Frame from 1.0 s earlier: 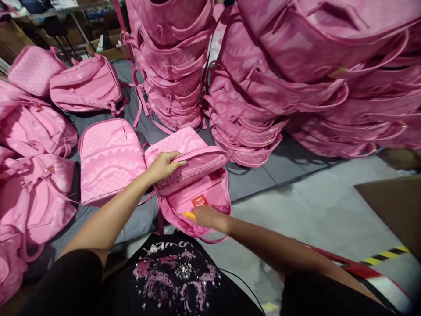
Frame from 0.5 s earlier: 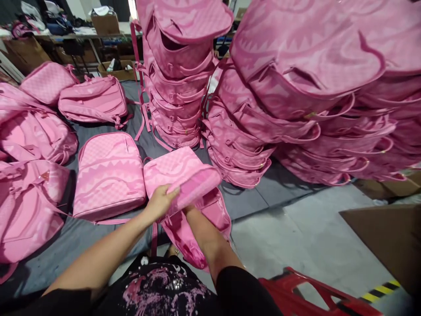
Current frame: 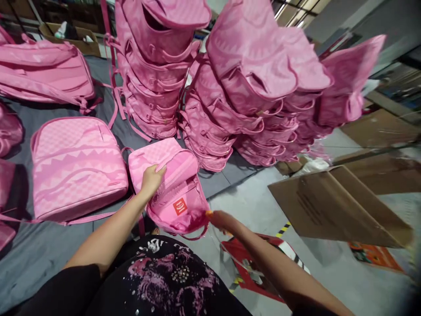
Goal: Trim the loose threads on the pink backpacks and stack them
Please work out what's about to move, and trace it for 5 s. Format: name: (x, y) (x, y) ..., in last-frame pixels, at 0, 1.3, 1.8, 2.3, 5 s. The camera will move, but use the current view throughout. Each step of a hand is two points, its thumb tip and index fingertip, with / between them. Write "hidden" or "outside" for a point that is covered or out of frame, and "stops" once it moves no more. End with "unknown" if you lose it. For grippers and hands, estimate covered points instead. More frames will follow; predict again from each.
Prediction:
yellow-handled thread trimming tool: hidden (182, 209) (208, 188) (217, 200) (156, 227)
pink shark-print backpack: (168, 186) (179, 182) (169, 176) (174, 184) (174, 171)
pink shark-print backpack: (78, 169) (78, 169) (78, 169) (78, 169) (75, 195)
left hand: (167, 166)/(163, 174) (186, 164)/(181, 167) (187, 240)/(186, 222) (189, 231)/(184, 227) (106, 214)/(107, 206)

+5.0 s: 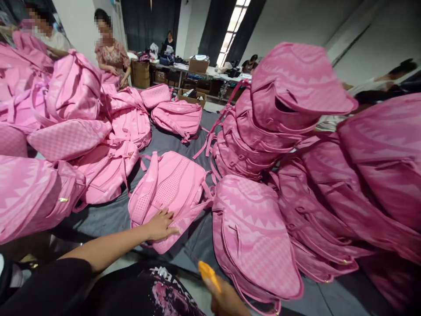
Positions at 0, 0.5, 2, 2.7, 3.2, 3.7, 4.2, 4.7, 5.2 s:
yellow-handled thread trimming tool: (209, 275) (188, 186) (224, 218) (210, 250) (177, 241) (182, 238) (187, 251) (187, 289) (161, 271)
left hand: (181, 225)/(181, 218) (149, 203)/(149, 197) (167, 211)/(171, 211) (165, 211)/(163, 198) (144, 196)/(146, 198) (145, 192)/(155, 197) (145, 188)/(159, 196) (147, 187)/(162, 195) (153, 210)/(155, 203)
right hand: (206, 276)/(202, 271) (184, 185)/(189, 190) (221, 216)/(227, 227) (207, 252)/(212, 255) (176, 244)/(181, 247) (179, 243)/(184, 247) (182, 255)/(187, 261) (180, 287)/(181, 295) (158, 271)/(160, 279)

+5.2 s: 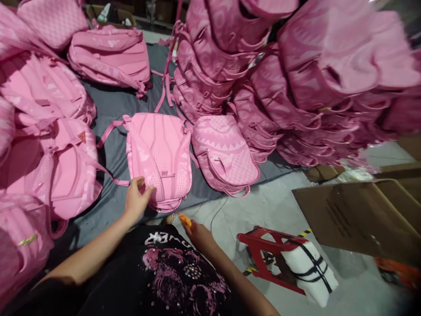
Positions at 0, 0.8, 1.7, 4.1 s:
yellow-handled thread trimming tool: (185, 221) (188, 208) (206, 233) (173, 180)
pink shark-print backpack: (159, 160) (172, 136) (173, 171) (172, 155)
left hand: (155, 185)/(151, 178) (169, 168)/(162, 158) (165, 148)/(162, 152) (175, 140)/(166, 146)
right hand: (184, 224)/(187, 226) (188, 213)/(191, 212) (213, 230)/(202, 240) (176, 170)/(170, 182)

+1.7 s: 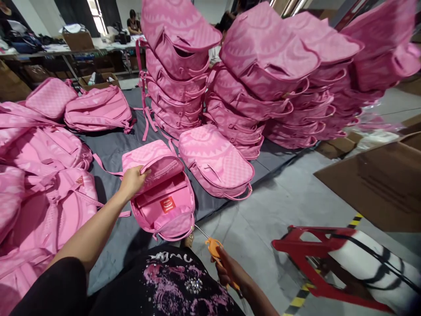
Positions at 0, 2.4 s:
yellow-handled thread trimming tool: (215, 250) (168, 200)
pink shark-print backpack: (160, 191) (155, 177)
left hand: (147, 173)/(147, 177) (155, 164)/(149, 171)
right hand: (220, 244)/(213, 260) (168, 189)/(166, 202)

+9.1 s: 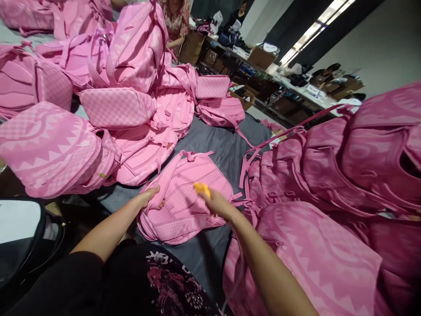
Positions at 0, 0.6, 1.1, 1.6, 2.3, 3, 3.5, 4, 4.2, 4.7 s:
yellow-handled thread trimming tool: (202, 190) (235, 205) (249, 251) (235, 259) (186, 247) (189, 246) (191, 245) (193, 250) (193, 255) (179, 296)
pink shark-print backpack: (184, 198) (186, 198) (185, 196) (187, 194) (182, 195) (184, 194) (186, 194) (188, 190) (190, 191) (194, 190)
left hand: (159, 186)/(165, 198) (167, 198)/(168, 187) (184, 233)/(188, 224) (195, 237)/(200, 225) (193, 249)/(195, 235) unknown
right hand: (196, 194)/(198, 195) (226, 209)/(230, 213) (244, 253)/(243, 254) (243, 251)/(248, 252) (185, 263)/(190, 253) (201, 247)/(208, 243) (188, 250)/(194, 240) (189, 251)/(191, 251) (189, 254)/(190, 253) (174, 289)/(175, 287)

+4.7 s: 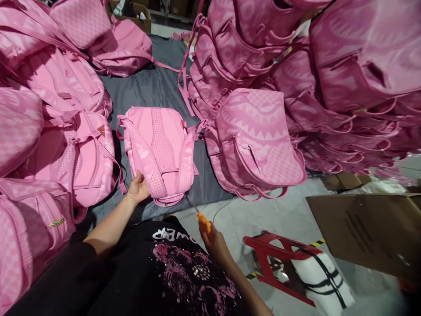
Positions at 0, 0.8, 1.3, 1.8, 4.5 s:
yellow-handled thread trimming tool: (205, 223) (193, 218) (199, 205) (200, 207) (189, 184)
pink shark-print backpack: (160, 152) (160, 155) (169, 144) (177, 147) (184, 153)
left hand: (139, 169)/(154, 171) (177, 191)/(188, 177) (192, 165)/(193, 147) (184, 197)/(184, 192) (172, 127)/(163, 141)
right hand: (199, 223)/(199, 221) (192, 224)/(192, 222) (196, 208)/(195, 206) (199, 211)/(197, 208) (189, 178)/(183, 185)

